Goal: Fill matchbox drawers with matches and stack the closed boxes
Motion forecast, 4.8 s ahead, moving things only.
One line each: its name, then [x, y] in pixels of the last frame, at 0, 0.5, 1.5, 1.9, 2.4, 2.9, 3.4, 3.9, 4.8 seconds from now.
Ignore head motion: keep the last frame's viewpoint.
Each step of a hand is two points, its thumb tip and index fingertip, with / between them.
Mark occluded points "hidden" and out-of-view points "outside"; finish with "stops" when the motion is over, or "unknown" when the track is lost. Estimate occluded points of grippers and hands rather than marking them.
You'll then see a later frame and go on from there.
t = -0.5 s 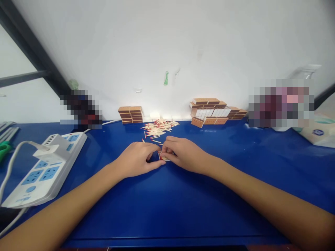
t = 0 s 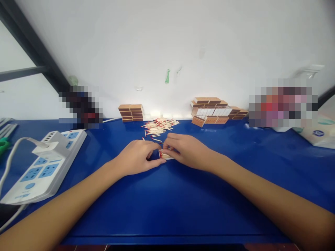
white matchbox drawer: [166, 154] [172, 164] [169, 158] [167, 156] [163, 148] [163, 151] [171, 167] [158, 150] [140, 130]
small bunch of red-tipped matches: [157, 140] [157, 140] [155, 139] [161, 140] [166, 138] [162, 149] hidden hidden hidden
small bunch of red-tipped matches: hidden [144, 141] [144, 141] [144, 141] [144, 141] [144, 141] [144, 141] [148, 141] [156, 142]
left hand: [164, 161]/[159, 157] [169, 172]/[164, 165] [167, 165]/[160, 160] [165, 163]/[161, 157] [162, 154]/[157, 150] [162, 157]/[158, 151] [168, 176]/[164, 168] [157, 155]/[150, 152] [139, 136]/[134, 133]
right hand: [164, 150]/[167, 152] [164, 141]/[166, 141] [157, 138]/[157, 137] [164, 138]/[165, 140] [169, 137]/[173, 142] [165, 147]/[168, 150] [154, 142]/[157, 144] [160, 144]/[164, 147] [158, 141]/[162, 142]

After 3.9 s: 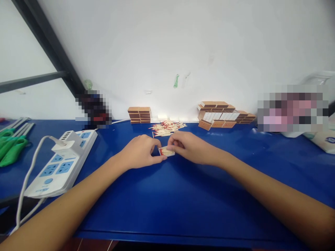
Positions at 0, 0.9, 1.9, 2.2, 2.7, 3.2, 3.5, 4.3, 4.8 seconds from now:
white matchbox drawer: [166, 151] [149, 130] [172, 156] stops
small bunch of red-tipped matches: [157, 142] [165, 143] [174, 153] [174, 153] hidden hidden hidden hidden hidden
left hand: [165, 156]/[158, 152] [148, 136]/[143, 134] [170, 162]/[165, 156] stops
right hand: [169, 145]/[173, 148] [166, 142]/[170, 144] [174, 153]/[176, 155] [177, 153]/[178, 155] [174, 154]/[178, 156] stops

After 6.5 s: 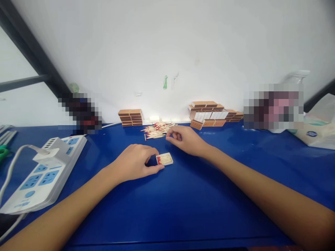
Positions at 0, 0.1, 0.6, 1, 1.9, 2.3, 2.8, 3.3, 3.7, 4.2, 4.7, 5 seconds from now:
small bunch of red-tipped matches: hidden hidden [158, 137] [165, 141] [162, 154] [162, 154] [162, 154] hidden hidden hidden hidden hidden
right hand: [165, 142]/[167, 144] [165, 136]/[164, 135] [159, 137]/[161, 138] [168, 141]/[171, 143] [165, 156]/[167, 155] [168, 154]/[168, 156] [168, 151]/[165, 155] [167, 151]/[166, 155] [164, 156]/[164, 156] [161, 139]/[162, 140] [156, 138]/[159, 143] [155, 139]/[160, 144]

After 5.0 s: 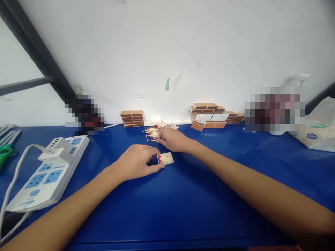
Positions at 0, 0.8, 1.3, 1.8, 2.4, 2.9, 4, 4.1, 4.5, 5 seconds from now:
small bunch of red-tipped matches: [156, 140] [172, 142] [160, 141] [158, 143] [163, 153] [163, 154] hidden hidden hidden hidden
right hand: [157, 140]/[162, 145] [175, 141]/[176, 142] [164, 140]/[165, 142] [161, 142]/[163, 144] [167, 153]/[168, 155] [167, 154]/[167, 155] [170, 158]/[171, 155] [171, 157]/[171, 157] [170, 155]/[169, 156] [169, 155]/[166, 156]

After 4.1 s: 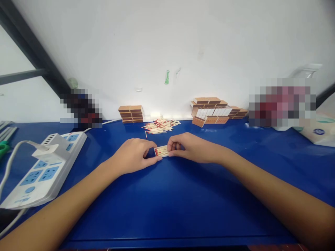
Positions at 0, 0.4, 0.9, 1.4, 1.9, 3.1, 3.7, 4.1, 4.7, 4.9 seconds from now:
white matchbox drawer: [162, 151] [163, 152] [162, 152] [163, 152] [163, 151] [164, 153] [164, 153] [164, 151] [161, 140] [162, 140]
brown matchbox sleeve: hidden hidden hidden hidden hidden [242, 107] [242, 107] [218, 117] [178, 132] [178, 132]
left hand: [161, 158]/[157, 151] [161, 158]/[156, 153] [161, 158]/[158, 151] [161, 158]/[156, 154] [161, 158]/[156, 153] [162, 160]/[159, 152] [162, 159]/[161, 151] [162, 157]/[159, 151] [161, 148]/[157, 141] [161, 148]/[157, 140]

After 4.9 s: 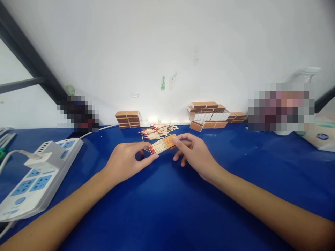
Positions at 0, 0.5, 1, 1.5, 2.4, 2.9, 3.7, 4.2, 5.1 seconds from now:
brown matchbox sleeve: [171, 142] [168, 144] [158, 151] [123, 108] [118, 112] stops
white matchbox drawer: hidden hidden hidden [166, 120] [155, 121] [146, 157] [148, 162] [150, 165] [152, 163]
small bunch of red-tipped matches: hidden hidden hidden hidden hidden hidden [152, 140] [162, 146] [163, 149]
left hand: [157, 155]/[153, 147] [158, 158]/[154, 150] [160, 165]/[156, 144] [123, 113]/[119, 107] [149, 159]/[147, 160] [148, 159]/[143, 146] [150, 169]/[149, 161] [152, 171]/[150, 167] [153, 170]/[151, 162]
right hand: [172, 137]/[175, 141] [171, 139]/[170, 135] [160, 155]/[155, 140] [173, 145]/[169, 139] [154, 122]/[154, 121] [155, 155]/[155, 158] [155, 141]/[159, 141] [169, 150]/[170, 145] [168, 147]/[171, 149]

